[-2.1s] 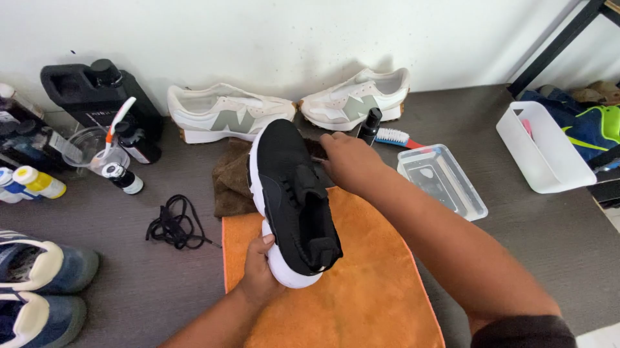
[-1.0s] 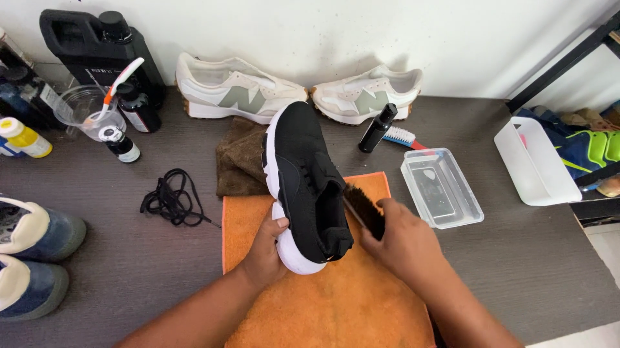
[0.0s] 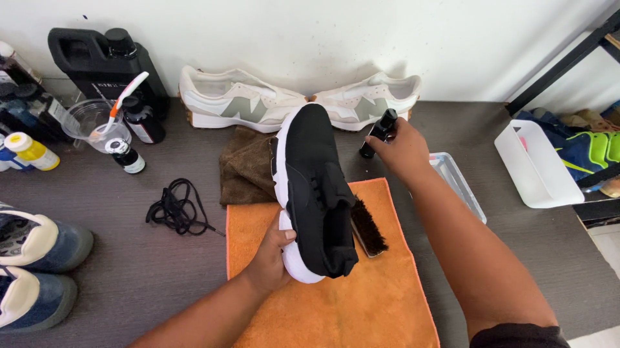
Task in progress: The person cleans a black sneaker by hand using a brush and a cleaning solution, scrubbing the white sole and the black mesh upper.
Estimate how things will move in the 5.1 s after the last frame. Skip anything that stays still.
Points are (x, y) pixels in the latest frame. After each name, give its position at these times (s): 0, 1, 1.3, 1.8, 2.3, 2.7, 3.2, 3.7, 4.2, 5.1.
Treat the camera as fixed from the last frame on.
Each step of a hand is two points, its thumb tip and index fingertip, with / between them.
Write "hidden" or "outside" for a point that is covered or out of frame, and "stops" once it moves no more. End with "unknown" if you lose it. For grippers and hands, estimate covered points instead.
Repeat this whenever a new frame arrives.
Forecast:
small dark bottle with black cap: (378, 133) (408, 174) (406, 177) (407, 178) (406, 179) (407, 175) (409, 173) (396, 176) (378, 140) (373, 139)
right hand: (368, 138)/(385, 132) (419, 174)/(405, 168) (409, 178)/(398, 177) (408, 185)/(395, 185) (410, 190)/(394, 188) (407, 182)/(394, 182) (414, 173)/(397, 173) (406, 176)/(403, 160) (377, 150)/(387, 130) (378, 209)/(395, 185)

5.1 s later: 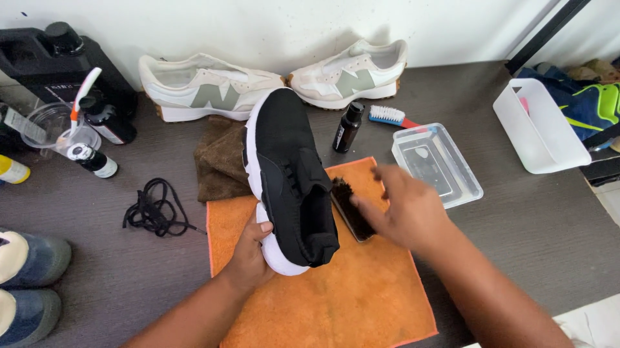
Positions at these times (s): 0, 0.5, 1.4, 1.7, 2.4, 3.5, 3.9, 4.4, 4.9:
black sneaker with white sole: (289, 180) (289, 175) (311, 181) (314, 180) (311, 176) (318, 185) (315, 194) (328, 199) (333, 197)
left hand: (270, 224)/(285, 196) (272, 224)/(287, 202) (296, 239)/(297, 197) (303, 236)/(301, 198) (306, 246)/(298, 208) (312, 264)/(289, 208) (312, 269)/(306, 243) (318, 269)/(300, 203) (321, 269)/(311, 211)
right hand: (358, 201)/(375, 173) (348, 244)/(364, 194) (326, 296)/(327, 244) (320, 280)/(336, 226) (342, 281)/(338, 228) (362, 278)/(346, 207) (374, 276)/(345, 222) (358, 275)/(349, 248) (363, 256)/(360, 254)

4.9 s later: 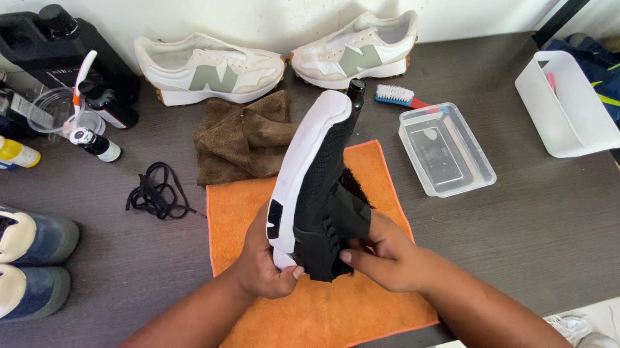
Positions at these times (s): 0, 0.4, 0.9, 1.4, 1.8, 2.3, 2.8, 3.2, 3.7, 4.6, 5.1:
black sneaker with white sole: (313, 189) (318, 192) (314, 192) (318, 191) (321, 191) (323, 191) (324, 189) (324, 190) (302, 177) (290, 174) (286, 174)
wooden brush with dark bristles: (355, 189) (355, 189) (355, 189) (355, 189) (355, 189) (355, 189) (355, 189) (355, 189) (355, 189) (355, 189) (361, 201)
left hand: (297, 264)/(289, 204) (298, 266)/(295, 200) (299, 266)/(294, 211) (303, 266)/(298, 209) (301, 265)/(299, 203) (300, 264)/(302, 206) (301, 259)/(303, 206) (300, 262)/(307, 205) (284, 238)/(293, 209) (274, 230)/(278, 190) (273, 226)/(275, 190)
right hand: (343, 252)/(341, 250) (337, 251)/(333, 248) (344, 247)/(332, 238) (341, 246)/(330, 237) (341, 247)/(330, 242) (343, 241)/(338, 244) (348, 237)/(353, 239) (342, 238)/(354, 247) (317, 290)/(317, 249) (366, 238)/(368, 206) (360, 221)/(376, 201)

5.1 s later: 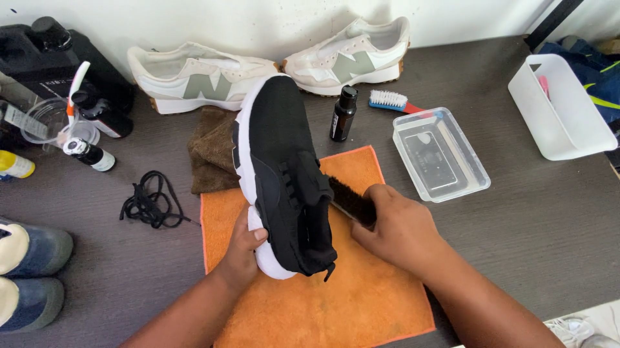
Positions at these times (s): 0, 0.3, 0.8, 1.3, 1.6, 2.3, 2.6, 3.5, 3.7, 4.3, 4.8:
black sneaker with white sole: (281, 177) (286, 179) (284, 193) (296, 194) (297, 195) (295, 193) (292, 192) (294, 192) (293, 193) (301, 186) (309, 182)
wooden brush with dark bristles: (351, 202) (376, 197) (492, 160) (467, 150) (454, 146) (445, 145) (444, 147) (443, 144) (456, 132) (476, 129) (483, 134)
left hand: (268, 229)/(270, 193) (268, 230)/(272, 189) (264, 251)/(270, 210) (271, 254)/(282, 209) (272, 255)/(282, 206) (271, 253)/(278, 214) (269, 253)/(272, 207) (271, 254)/(271, 207) (271, 254)/(271, 208) (280, 243)/(287, 207) (289, 234)/(295, 197)
right hand: (353, 223)/(370, 203) (364, 210)/(376, 183) (529, 134)/(486, 134) (470, 152)/(490, 122) (448, 156)/(471, 133) (442, 159)/(450, 152) (440, 161)/(448, 150) (441, 158)/(447, 146) (453, 150)/(463, 133) (472, 149)/(490, 130) (475, 153)/(493, 132)

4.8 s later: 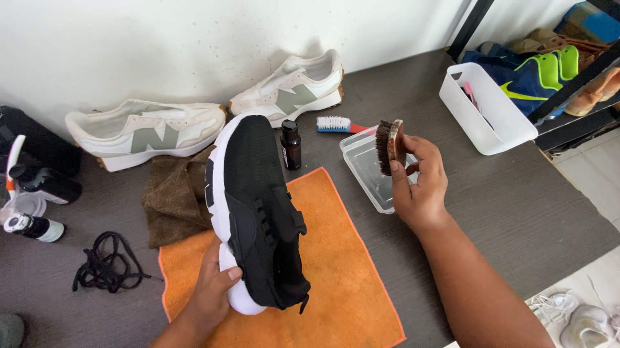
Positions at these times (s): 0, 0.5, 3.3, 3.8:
left hand: (240, 270)/(245, 231) (231, 274)/(235, 239) unknown

